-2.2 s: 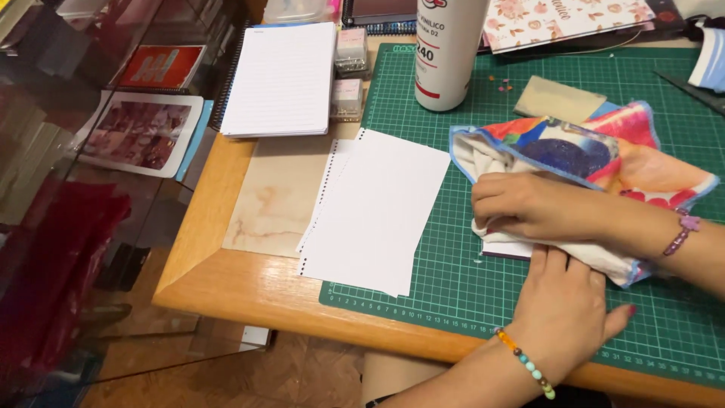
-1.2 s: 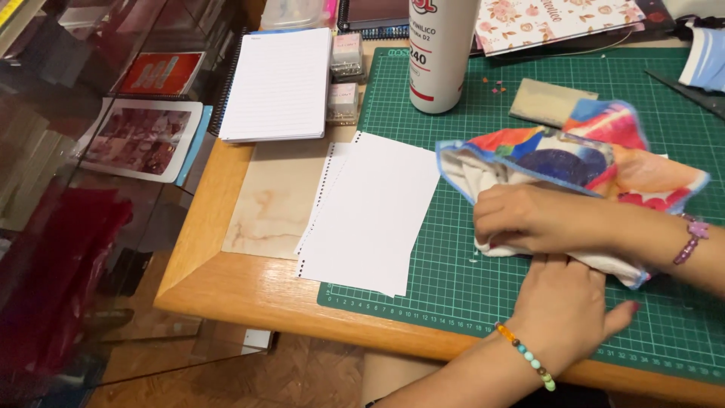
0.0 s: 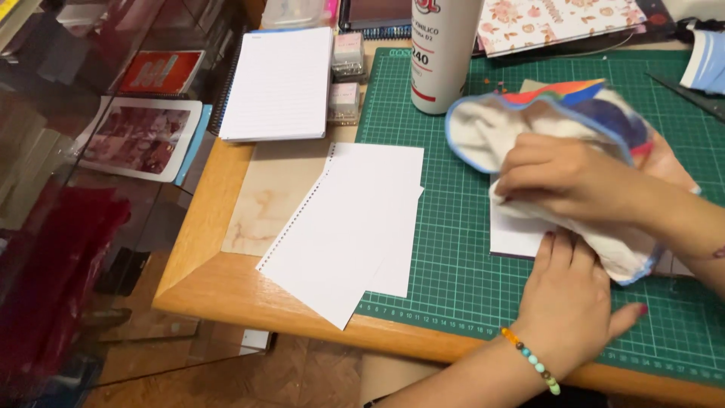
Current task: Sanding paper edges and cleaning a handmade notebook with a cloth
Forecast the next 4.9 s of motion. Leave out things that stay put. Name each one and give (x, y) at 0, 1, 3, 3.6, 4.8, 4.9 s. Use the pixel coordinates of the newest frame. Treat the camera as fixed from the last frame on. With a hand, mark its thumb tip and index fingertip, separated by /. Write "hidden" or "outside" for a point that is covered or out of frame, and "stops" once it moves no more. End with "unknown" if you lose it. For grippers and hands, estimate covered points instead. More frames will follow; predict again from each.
colorful fruit-print cloth with blue trim: (572, 153) (627, 200) outside outside outside outside
punched notebook cover with purple heart design and white lining: (527, 230) (643, 213) stops
left hand: (643, 311)/(598, 249) (593, 190)/(591, 172) outside (632, 25)/outside outside outside
right hand: (505, 201)/(498, 199) (605, 138)/(586, 122) outside (698, 22)/outside outside outside

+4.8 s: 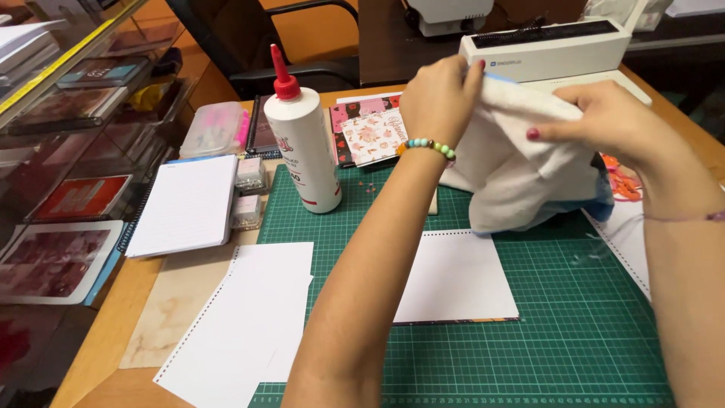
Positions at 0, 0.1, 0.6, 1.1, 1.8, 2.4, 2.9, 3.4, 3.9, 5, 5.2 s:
colorful fruit-print cloth with blue trim: (527, 156) (527, 159) (528, 176) (561, 191) (535, 234) (547, 228) (551, 227) (547, 209) (548, 208) (526, 211) (526, 209)
left hand: (481, 64)/(463, 95) (478, 73)/(460, 105) (517, 146)/(517, 151) (440, 278)/(437, 290) (413, 296)/(415, 264) (446, 301)/(444, 265) (446, 305)/(445, 270) stops
right hand: (528, 136)/(534, 129) (529, 154)/(537, 151) (542, 126)/(545, 104) (575, 183)/(570, 182) (501, 331)/(491, 323) (530, 311)/(511, 313) (554, 306)/(525, 312) (507, 252)/(491, 248) (518, 253)/(498, 245) (480, 257)/(460, 256) (483, 250)/(479, 249)

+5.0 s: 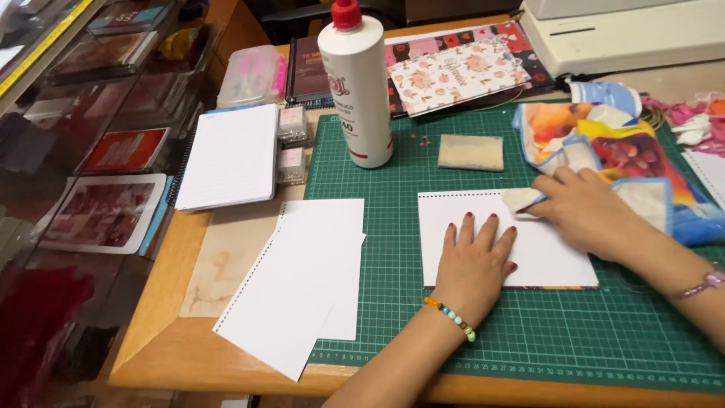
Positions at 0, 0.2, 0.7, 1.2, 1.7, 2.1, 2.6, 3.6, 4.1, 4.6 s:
colorful fruit-print cloth with blue trim: (612, 164) (612, 163) (608, 159) (618, 161) (589, 167) (579, 166) (546, 160) (527, 170) (511, 180) (546, 171)
punched notebook cover with purple heart design and white lining: (504, 238) (502, 240) (502, 238) (503, 239) (510, 244) (505, 241) (508, 243) (508, 250) (523, 267) (496, 250)
left hand: (515, 266)/(511, 229) (514, 266)/(511, 229) (515, 266)/(510, 228) (514, 265)/(509, 229) (516, 265)/(512, 224) (514, 261)/(512, 225) (516, 262)/(510, 237) (563, 288)/(509, 237) (563, 285)/(514, 228) (424, 228)/(433, 196)
right hand: (548, 216)/(523, 215) (553, 209)/(546, 207) (555, 208)/(536, 207) (562, 203)/(549, 201) (487, 215)/(482, 214) (477, 201)/(485, 205) (445, 202)/(454, 204) (470, 248)/(470, 256) (458, 260)/(457, 271) (476, 246)/(479, 243)

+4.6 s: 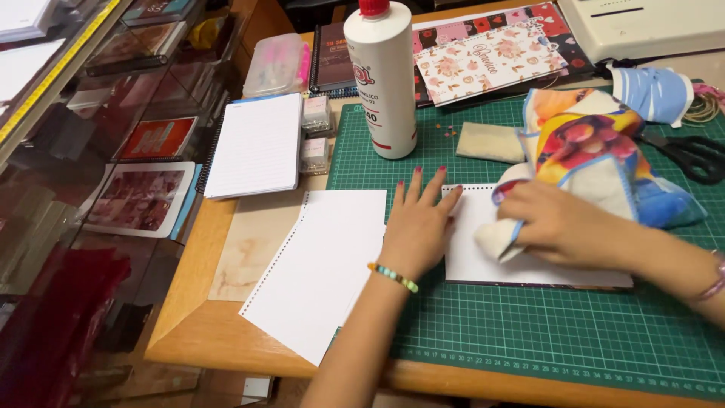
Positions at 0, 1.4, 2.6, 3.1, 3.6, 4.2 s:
colorful fruit-print cloth with blue trim: (589, 170) (655, 169) (695, 165) (677, 146) (713, 176) (713, 176)
punched notebook cover with purple heart design and white lining: (527, 249) (526, 234) (533, 238) stops
left hand: (451, 223)/(462, 191) (456, 230)/(465, 200) (506, 216)/(513, 186) (447, 198)/(438, 216) (448, 197)/(452, 183) (424, 188)/(430, 176)
right hand: (507, 245)/(509, 242) (646, 269)/(633, 285) (690, 251)/(674, 234) (651, 228)/(656, 205) (584, 248)/(569, 228) (603, 238)/(609, 184)

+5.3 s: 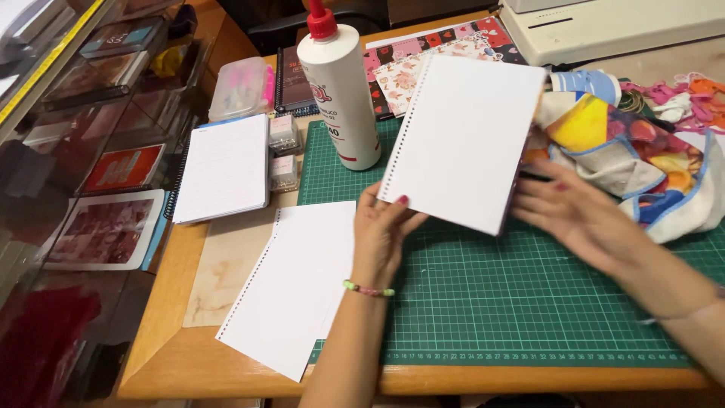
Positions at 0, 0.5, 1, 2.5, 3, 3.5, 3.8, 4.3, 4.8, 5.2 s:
colorful fruit-print cloth with blue trim: (623, 159) (623, 159) (631, 146) (658, 196) (667, 194) (655, 189) (653, 188) (673, 184) (710, 169) (710, 169)
punched notebook cover with purple heart design and white lining: (464, 142) (453, 161) (455, 132) (499, 106) (492, 96) (495, 106) (500, 108) (508, 134) (516, 171) (514, 171)
left hand: (407, 201)/(389, 187) (444, 213)/(442, 197) (451, 188)/(447, 174) (515, 165)/(505, 161) (510, 155)/(500, 153) (517, 166)/(505, 156) (522, 174)/(509, 160) (491, 200)/(486, 181) (479, 228)/(483, 212) (478, 229)/(481, 214)
right hand: (550, 192)/(532, 162) (507, 186)/(507, 161) (569, 169)/(567, 148) (576, 142)/(583, 145) (567, 151)/(577, 149) (571, 146)/(579, 145) (603, 128)/(606, 127) (628, 131)/(651, 84) (534, 167)/(561, 114) (547, 146)/(557, 117)

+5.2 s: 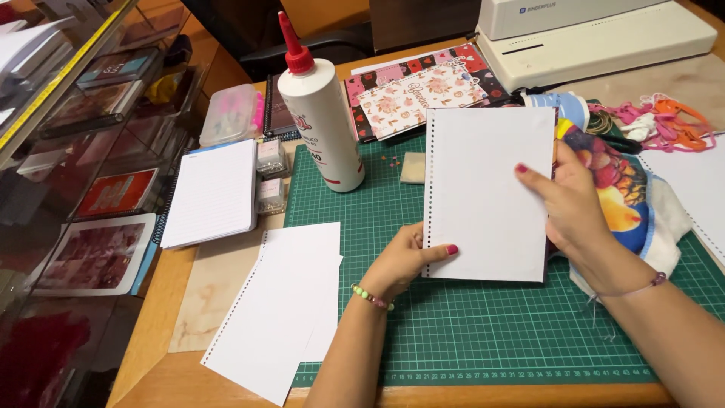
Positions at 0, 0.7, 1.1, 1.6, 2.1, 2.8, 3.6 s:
punched notebook cover with purple heart design and white lining: (488, 193) (474, 210) (457, 178) (426, 137) (482, 166) (455, 199) (464, 220)
left hand: (455, 250)/(460, 235) (424, 247)/(429, 239) (390, 211)/(385, 192) (373, 199)/(366, 177) (449, 232)/(467, 212) (405, 255)/(404, 227) (512, 323)/(486, 243)
right hand: (517, 169)/(526, 141) (552, 151)/(552, 138) (563, 146)/(553, 143) (561, 148)/(539, 136) (534, 180)/(528, 148) (507, 195)/(498, 152) (498, 245)/(480, 181)

